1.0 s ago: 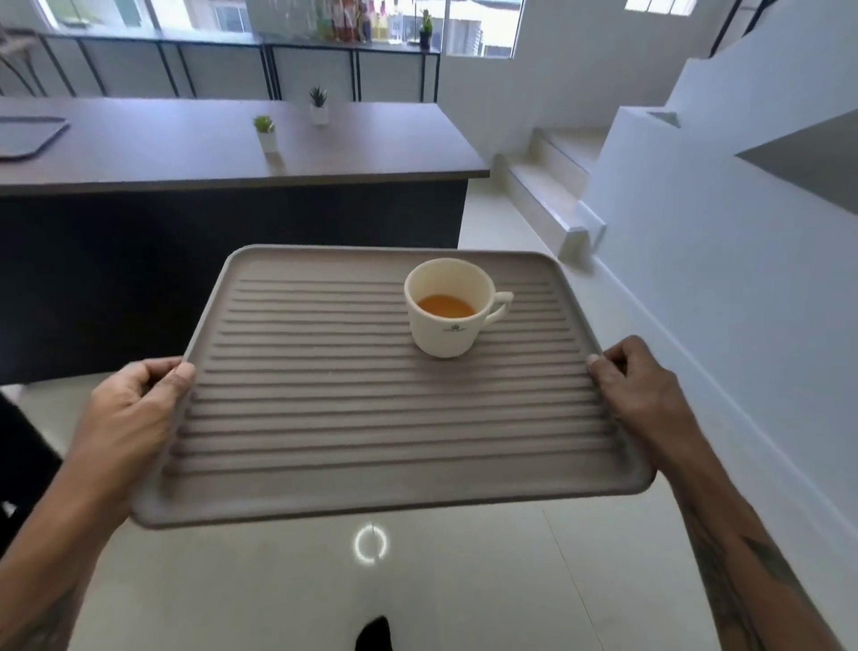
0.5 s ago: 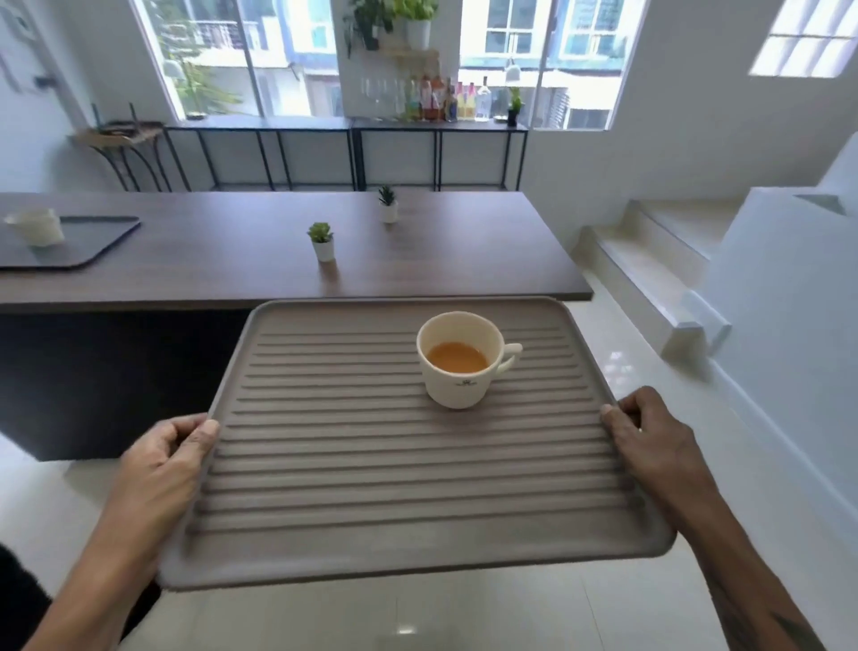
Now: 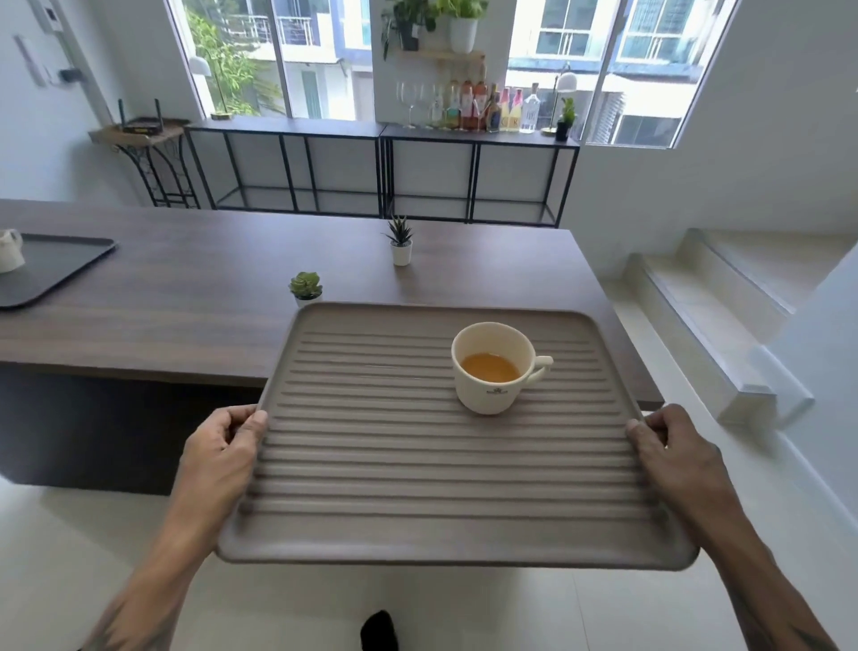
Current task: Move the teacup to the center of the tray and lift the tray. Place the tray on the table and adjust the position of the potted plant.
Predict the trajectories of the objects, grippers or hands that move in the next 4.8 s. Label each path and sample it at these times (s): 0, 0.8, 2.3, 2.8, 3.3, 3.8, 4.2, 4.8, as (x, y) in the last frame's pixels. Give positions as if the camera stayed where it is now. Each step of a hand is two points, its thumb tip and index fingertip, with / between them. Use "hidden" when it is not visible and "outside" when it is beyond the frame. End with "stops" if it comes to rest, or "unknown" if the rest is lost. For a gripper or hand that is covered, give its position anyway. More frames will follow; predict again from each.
gray ribbed tray: (450, 424) (442, 329) (439, 322) stops
cream teacup: (491, 368) (473, 300) (455, 288) (442, 290) stops
rosette succulent in white pot: (307, 291) (307, 291) (307, 291) (307, 291) (307, 291) (305, 291) (313, 279) (363, 239)
spiky succulent in white pot: (401, 243) (401, 243) (401, 243) (401, 243) (401, 243) (389, 236) (386, 234) (424, 214)
left hand: (266, 404)/(273, 404) (336, 318)/(335, 324) (456, 303)/(444, 277) (443, 304)/(430, 278) (297, 306)/(274, 300) (323, 306)/(300, 299) (329, 293)/(314, 284) (377, 257)/(364, 252)
right hand: (630, 416)/(639, 428) (556, 333)/(559, 340) (461, 299)/(472, 267) (446, 302)/(457, 269) (418, 248)/(428, 237) (387, 255)/(401, 240) (377, 247)/(385, 238) (414, 226)/(425, 218)

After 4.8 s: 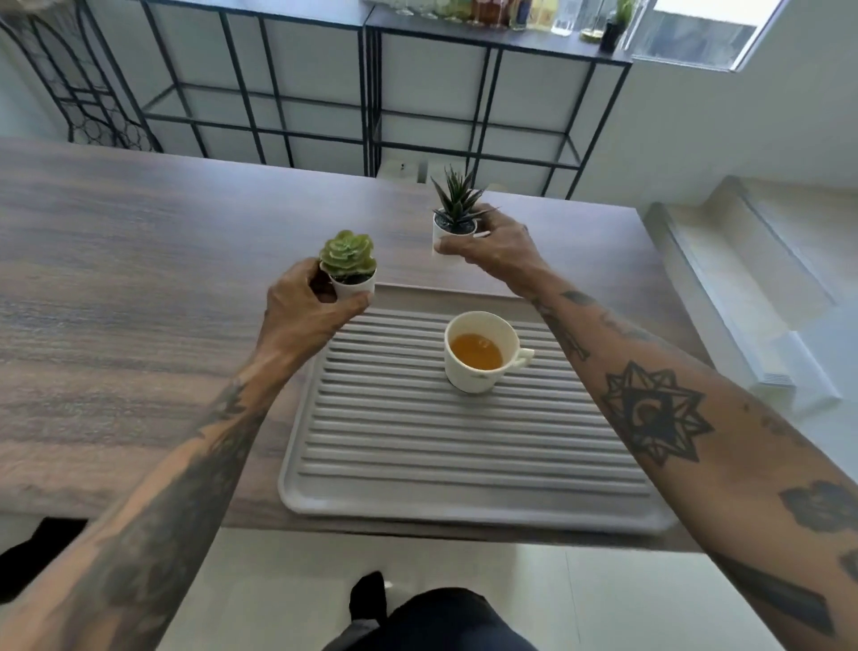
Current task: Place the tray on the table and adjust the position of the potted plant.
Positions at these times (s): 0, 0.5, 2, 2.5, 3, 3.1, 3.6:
rosette succulent in white pot: (350, 264) (590, 231) (673, 349) stops
spiky succulent in white pot: (456, 219) (709, 277) (717, 420) stops
left hand: (376, 296)/(351, 279) (599, 269)/(574, 237) (659, 376)/(648, 341) (656, 372)/(631, 321) (453, 430)/(458, 418) (404, 403)/(406, 389) (400, 376)/(388, 352)
right hand: (439, 243)/(454, 219) (674, 294)/(684, 266) (676, 433)/(692, 418) (686, 459)/(733, 417) (760, 452)/(783, 422) (708, 407)/(716, 383) (524, 375)/(522, 362)

